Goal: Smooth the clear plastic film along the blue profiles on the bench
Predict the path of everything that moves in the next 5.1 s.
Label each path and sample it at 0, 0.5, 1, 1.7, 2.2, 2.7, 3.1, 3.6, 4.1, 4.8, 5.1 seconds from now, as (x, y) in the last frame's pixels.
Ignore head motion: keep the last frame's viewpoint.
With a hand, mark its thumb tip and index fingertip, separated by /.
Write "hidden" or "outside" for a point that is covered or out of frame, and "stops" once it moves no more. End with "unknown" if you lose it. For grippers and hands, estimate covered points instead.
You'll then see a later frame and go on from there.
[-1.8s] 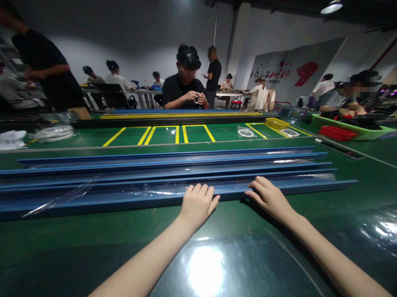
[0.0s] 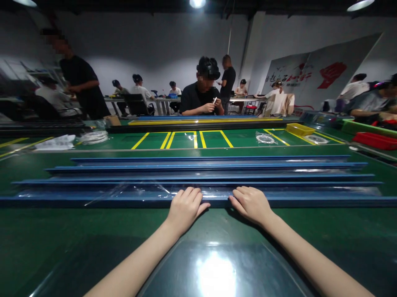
long blue channel profile lined with clear film: (196, 196) (194, 198) (195, 197) (196, 197) (199, 197) (202, 198) (208, 196) (220, 197) stops
right hand: (230, 196)/(237, 201) (230, 196)/(236, 202) (230, 196)/(237, 202) (230, 200)/(234, 200) (231, 199)/(231, 201) (231, 201)/(230, 203) (243, 197)/(241, 199) (264, 200)/(259, 200) (245, 203)/(243, 196) (233, 203)/(232, 191) (231, 202)/(235, 203)

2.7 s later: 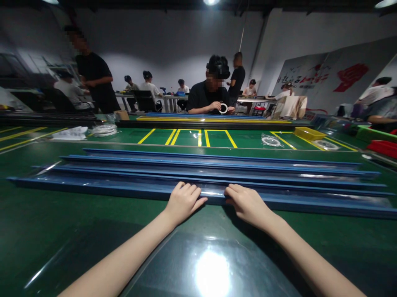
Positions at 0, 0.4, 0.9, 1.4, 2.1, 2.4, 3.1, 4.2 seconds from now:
long blue channel profile lined with clear film: (202, 194) (208, 193) (220, 195) (220, 195) (221, 195) (221, 195) (232, 195) (245, 194)
left hand: (206, 199)/(198, 196) (204, 198)/(198, 191) (206, 200)/(199, 193) (206, 199)/(197, 197) (206, 200)/(197, 195) (207, 200)/(200, 190) (205, 198)/(200, 187) (206, 197)/(197, 194)
right hand: (231, 199)/(229, 201) (243, 197)/(241, 198) (264, 201)/(258, 200) (245, 202)/(243, 195) (233, 202)/(232, 190) (230, 200)/(235, 201) (240, 199)/(243, 199) (234, 200)/(237, 195)

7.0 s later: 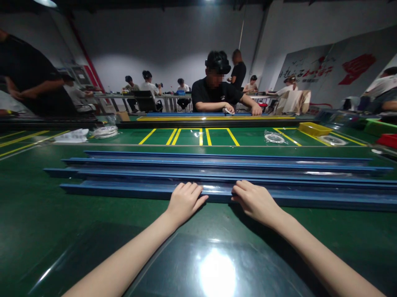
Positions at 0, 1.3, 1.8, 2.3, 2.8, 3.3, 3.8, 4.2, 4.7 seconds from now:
long blue channel profile lined with clear film: (251, 195) (278, 195) (288, 197) (299, 197) stops
right hand: (235, 195)/(237, 198) (238, 197)/(242, 197) (253, 196)/(253, 197) (251, 200)/(258, 198) (250, 198)/(252, 197) stops

